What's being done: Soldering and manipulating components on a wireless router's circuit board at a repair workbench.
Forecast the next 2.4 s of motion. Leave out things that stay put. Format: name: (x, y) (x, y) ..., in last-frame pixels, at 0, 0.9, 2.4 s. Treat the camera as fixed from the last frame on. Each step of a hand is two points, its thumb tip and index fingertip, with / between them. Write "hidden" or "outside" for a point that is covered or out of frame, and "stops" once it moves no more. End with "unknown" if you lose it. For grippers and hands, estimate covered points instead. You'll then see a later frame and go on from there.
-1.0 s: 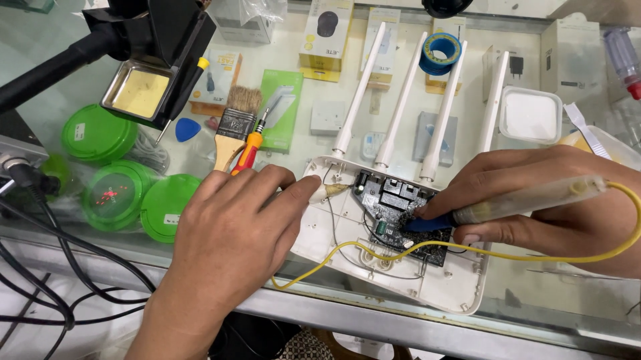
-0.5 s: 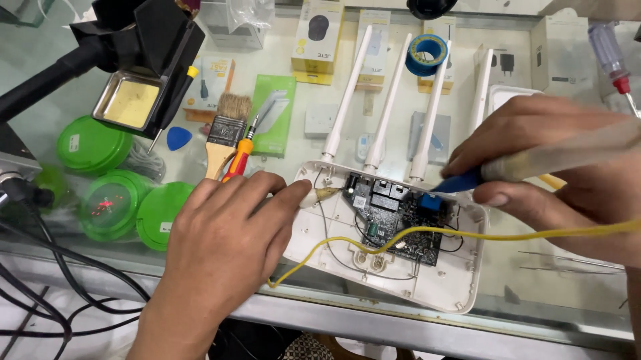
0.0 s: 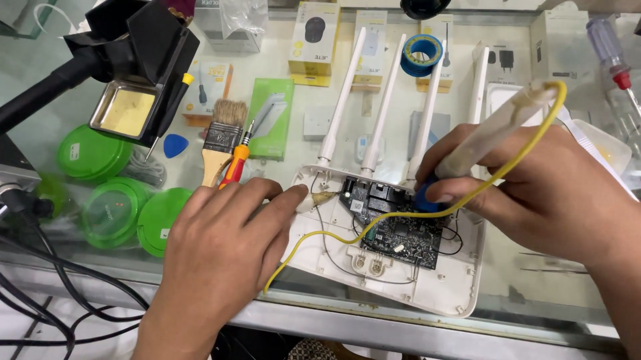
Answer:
translucent test probe with blue tip and yellow wire: (486, 140) (543, 166) (520, 182)
right hand: (442, 190)/(446, 203) (493, 215)/(488, 215) (472, 224)/(449, 207)

